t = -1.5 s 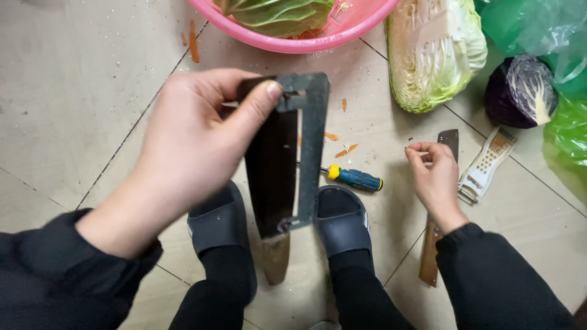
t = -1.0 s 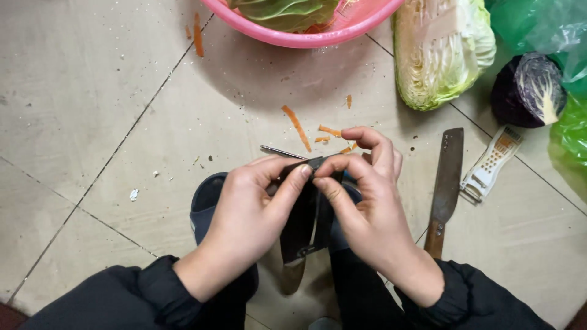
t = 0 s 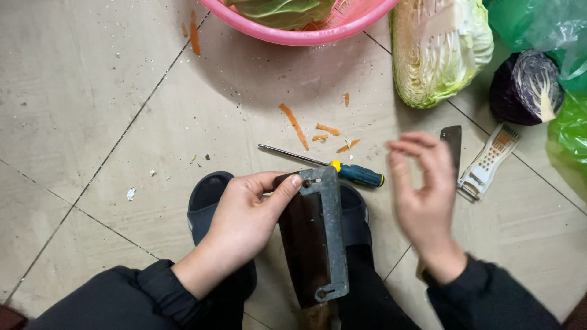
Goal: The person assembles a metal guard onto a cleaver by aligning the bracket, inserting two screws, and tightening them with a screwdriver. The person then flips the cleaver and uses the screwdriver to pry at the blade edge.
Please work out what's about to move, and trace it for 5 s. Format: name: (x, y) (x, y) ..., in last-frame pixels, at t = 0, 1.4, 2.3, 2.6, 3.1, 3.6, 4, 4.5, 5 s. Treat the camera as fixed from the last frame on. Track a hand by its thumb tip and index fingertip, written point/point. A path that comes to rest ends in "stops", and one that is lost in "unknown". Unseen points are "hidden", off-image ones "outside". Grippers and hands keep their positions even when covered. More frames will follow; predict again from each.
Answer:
wooden-handled cleaver with metal guard: (312, 240) (303, 233) (298, 242) stops
left hand: (296, 182)/(305, 184) (285, 181)/(292, 178) (284, 188)/(293, 184) stops
right hand: (392, 153)/(389, 146) (355, 167)/(355, 165) (297, 191)/(304, 186) (298, 193)/(305, 188) (295, 194)/(305, 184) (299, 193)/(300, 185) (291, 198)/(306, 185) (301, 195)/(301, 188) (291, 198)/(306, 186)

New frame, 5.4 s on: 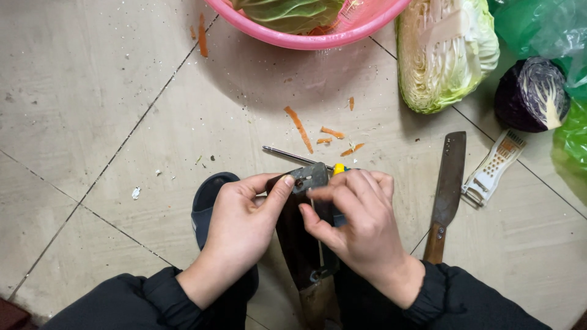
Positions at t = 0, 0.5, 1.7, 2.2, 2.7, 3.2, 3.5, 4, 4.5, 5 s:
wooden-handled cleaver with metal guard: (304, 238) (303, 241) (303, 238) (301, 236) (303, 236) (305, 235) (305, 235) (305, 233) (303, 234) (300, 223)
right hand: (305, 209)/(314, 195) (308, 197)/(311, 185) (302, 198)/(312, 186) (306, 197)/(311, 185) (308, 195)/(313, 186) (302, 196)/(315, 187) (306, 193)/(313, 189) (303, 195)/(314, 185) (306, 193)/(309, 181) (312, 198)/(319, 175)

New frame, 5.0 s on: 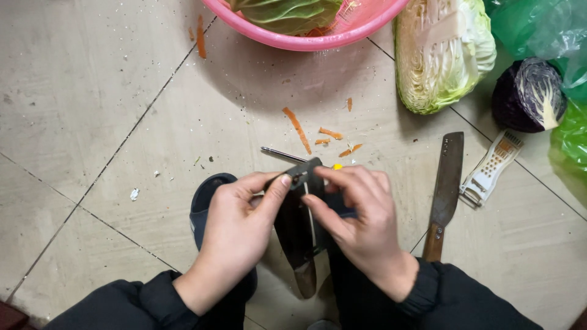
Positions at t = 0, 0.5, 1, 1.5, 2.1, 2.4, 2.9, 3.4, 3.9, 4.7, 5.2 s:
wooden-handled cleaver with metal guard: (299, 225) (280, 203) (256, 162) (264, 142) (254, 157) (256, 158) (284, 133) (273, 137) (268, 154) (265, 147) (268, 148)
blue and yellow screwdriver: (337, 168) (337, 168) (337, 168) (337, 168) (337, 168) (337, 168) (337, 168) (337, 168) (350, 164) (354, 237) (354, 240)
small metal nut: (295, 180) (252, 151) (195, 114) (209, 90) (194, 113) (198, 114) hidden hidden hidden hidden hidden
left hand: (284, 185)/(295, 179) (238, 152)/(253, 157) (176, 116)/(197, 120) (238, 164)/(246, 179) (233, 177)/(242, 162) (236, 176)/(241, 164) (278, 189)/(297, 192) (290, 218)/(305, 213) (262, 223)/(262, 200) (258, 215)/(257, 188) (258, 217)/(258, 196)
right hand: (311, 200)/(319, 176) (399, 306)/(371, 318) (322, 261)/(329, 205) (330, 222)/(338, 183) (326, 233)/(329, 193) (327, 233)/(331, 194) (345, 209)/(311, 217) (320, 226)/(309, 218) (361, 190)/(367, 169) (377, 270)/(373, 234) (379, 271)/(374, 236)

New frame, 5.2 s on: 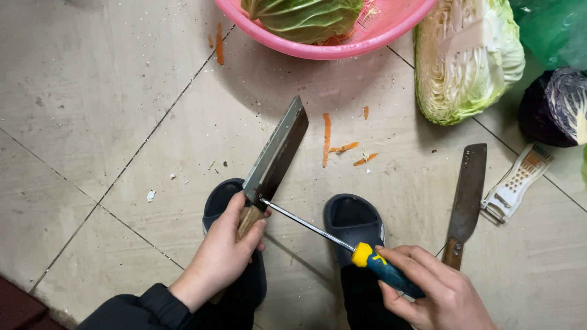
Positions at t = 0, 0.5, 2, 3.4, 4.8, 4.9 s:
wooden-handled cleaver with metal guard: (275, 158) (274, 158) (281, 152) (286, 119) (286, 109) (283, 109)
left hand: (262, 226)/(264, 205) (261, 227)/(261, 203) (258, 226)/(257, 200) (248, 213)/(233, 185) (244, 207)/(234, 168) (242, 208)/(231, 168)
right hand: (385, 288)/(380, 251) (386, 288)/(382, 251) (402, 285)/(378, 269) (376, 298)/(383, 261) (388, 277)/(375, 244) (395, 269)/(379, 251)

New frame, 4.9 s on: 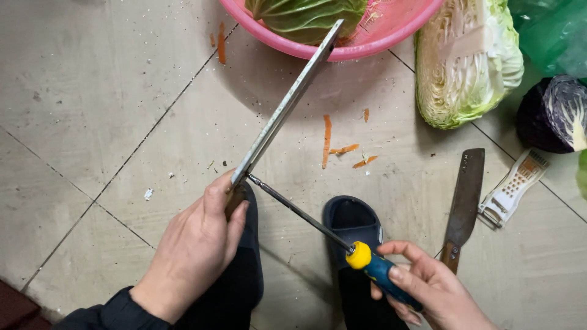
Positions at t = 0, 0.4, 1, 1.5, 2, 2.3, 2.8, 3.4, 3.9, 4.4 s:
wooden-handled cleaver with metal guard: (283, 110) (290, 118) (293, 124) (291, 130) (287, 123) (308, 124) (316, 123) (341, 138) (372, 144) (379, 157)
blue and yellow screwdriver: (358, 255) (363, 263) (359, 263) (366, 268) (353, 263) (357, 256) (360, 270) (362, 266) (378, 281) (400, 290)
small metal nut: hidden hidden hidden hidden hidden hidden hidden (401, 72) (442, 79) (450, 95)
left hand: (241, 209)/(231, 168) (240, 211)/(233, 176) (239, 215)/(228, 189) (238, 217)/(227, 190) (238, 215)/(225, 179) (239, 211)/(233, 184) (244, 209)/(237, 183) (259, 223)/(255, 204) (274, 228)/(273, 205) (279, 232)/(280, 208)
right hand: (392, 272)/(377, 253) (396, 266)/(368, 281) (387, 281)/(370, 263) (389, 262)/(368, 281) (366, 290)/(362, 269) (374, 276)/(365, 249) (379, 266)/(359, 276) (370, 290)/(363, 263) (394, 290)/(365, 293) (416, 279)/(398, 296)

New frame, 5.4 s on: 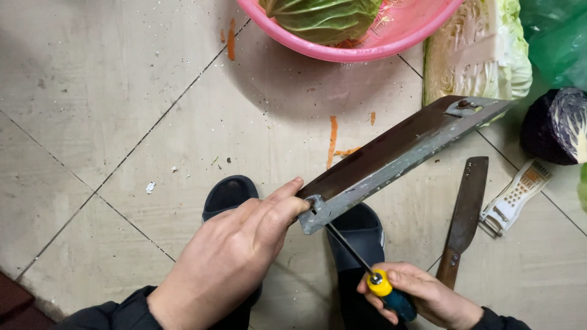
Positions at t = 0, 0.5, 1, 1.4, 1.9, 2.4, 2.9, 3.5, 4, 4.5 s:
wooden-handled cleaver with metal guard: (390, 159) (330, 139) (273, 171) (270, 181) (269, 181) (267, 180) (266, 181) (268, 168) (254, 189) (254, 187)
blue and yellow screwdriver: (378, 281) (368, 267) (342, 257) (338, 263) (337, 267) (335, 268) (332, 269) (372, 234) (364, 226) (362, 222)
left hand: (286, 233)/(301, 200) (262, 217)/(284, 182) (239, 215)/(252, 207) (239, 219)/(246, 216) (240, 219)/(247, 216) (236, 218)/(245, 213) (234, 220)/(243, 214) (240, 203)/(246, 206) (217, 234)/(215, 225) (214, 232)/(215, 211)
right hand: (385, 272)/(360, 291) (376, 259)/(352, 262) (353, 278)/(348, 250) (344, 282)/(343, 255) (344, 281)/(333, 265) (344, 273)/(329, 274) (344, 271)/(328, 276) (375, 256)/(373, 235) (369, 242)/(369, 226) (367, 238)/(370, 219)

